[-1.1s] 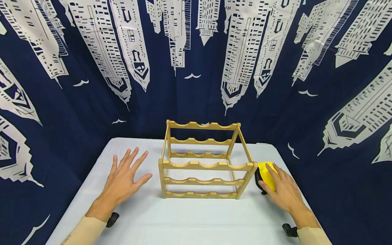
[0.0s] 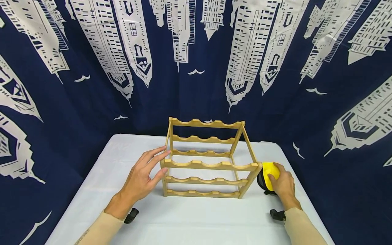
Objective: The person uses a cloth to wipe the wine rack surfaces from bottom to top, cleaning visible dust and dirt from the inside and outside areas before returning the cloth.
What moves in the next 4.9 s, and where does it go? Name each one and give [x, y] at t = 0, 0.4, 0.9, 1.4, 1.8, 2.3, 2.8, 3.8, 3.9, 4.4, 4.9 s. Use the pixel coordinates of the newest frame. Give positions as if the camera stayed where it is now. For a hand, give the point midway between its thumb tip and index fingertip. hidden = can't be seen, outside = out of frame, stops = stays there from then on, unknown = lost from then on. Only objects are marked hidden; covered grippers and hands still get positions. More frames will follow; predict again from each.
wooden wine rack: [206, 161] [206, 161] [207, 161] [207, 160] [210, 157] [211, 150] stops
yellow cloth with black trim: [268, 176] [271, 176] [279, 177] [278, 184] [259, 187] [234, 188] [205, 186] [176, 190] [175, 190] [179, 191] [195, 191]
left hand: [172, 160] [171, 161] [173, 163] [175, 163] [179, 159] [181, 150] stops
right hand: [278, 169] [281, 170] [289, 169] [290, 177] [270, 183] [244, 183] [211, 182] [179, 184] [179, 185] [183, 183] [200, 183]

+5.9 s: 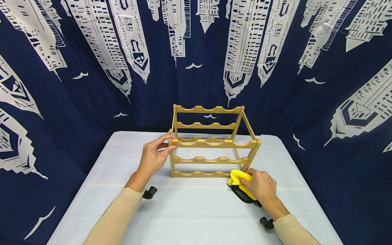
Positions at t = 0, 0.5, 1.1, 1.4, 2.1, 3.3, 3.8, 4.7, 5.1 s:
yellow cloth with black trim: [241, 185] [239, 180] [233, 183] [229, 184] [210, 183] [179, 182] [178, 185] [182, 182] [180, 170]
right hand: [247, 177] [244, 171] [237, 172] [231, 174] [212, 175] [181, 171] [182, 174] [186, 172] [185, 162]

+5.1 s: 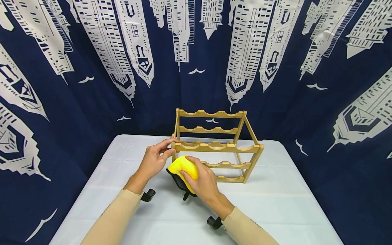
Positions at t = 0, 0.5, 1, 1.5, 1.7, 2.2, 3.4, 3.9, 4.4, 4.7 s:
yellow cloth with black trim: [183, 174] [178, 171] [187, 170] [198, 170] [202, 171] [213, 170] [236, 172] [244, 169] [234, 175] [225, 172]
right hand: [188, 165] [183, 166] [193, 169] [202, 164] [207, 164] [220, 169] [243, 168] [252, 166] [239, 167] [230, 165]

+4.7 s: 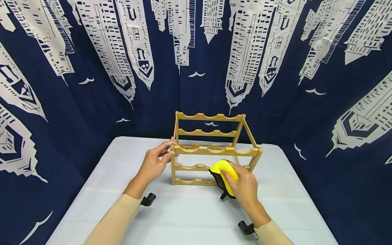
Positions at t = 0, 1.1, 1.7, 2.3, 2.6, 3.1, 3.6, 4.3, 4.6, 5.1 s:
yellow cloth with black trim: [224, 176] [193, 170] [184, 173] [178, 153] [179, 154] [194, 155] [213, 156] [238, 162] [243, 162] [247, 158]
right hand: [229, 168] [198, 168] [187, 166] [182, 150] [184, 151] [198, 153] [219, 153] [246, 154] [249, 156] [256, 154]

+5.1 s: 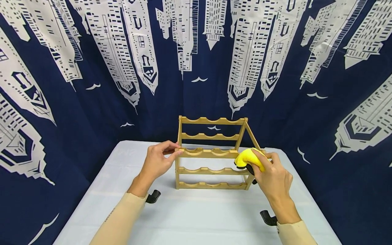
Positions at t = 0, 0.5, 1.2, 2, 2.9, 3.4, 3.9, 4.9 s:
wooden wine rack: [215, 153] [215, 153] [215, 153] [215, 153] [197, 154] [192, 154] stops
yellow cloth with black trim: [249, 161] [265, 166] [270, 174] [278, 182] [245, 197] [228, 197] [221, 191] [219, 214]
left hand: [185, 151] [192, 150] [239, 153] [264, 157] [233, 167] [219, 169] stops
right hand: [258, 157] [272, 157] [279, 164] [286, 172] [253, 186] [234, 188] [228, 182] [220, 207]

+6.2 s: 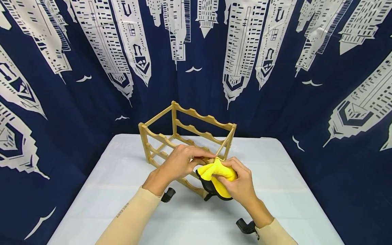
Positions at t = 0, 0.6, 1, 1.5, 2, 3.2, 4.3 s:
wooden wine rack: [187, 146] [187, 145] [193, 148] [204, 149] [210, 149] [211, 146] [211, 146]
yellow cloth with black trim: [216, 178] [238, 181] [240, 182] [234, 183] [228, 187] [195, 176] [197, 196]
left hand: [214, 159] [219, 165] [214, 168] [205, 169] [199, 165] [194, 157] [194, 158]
right hand: [221, 170] [241, 173] [244, 173] [238, 175] [231, 180] [200, 168] [200, 188]

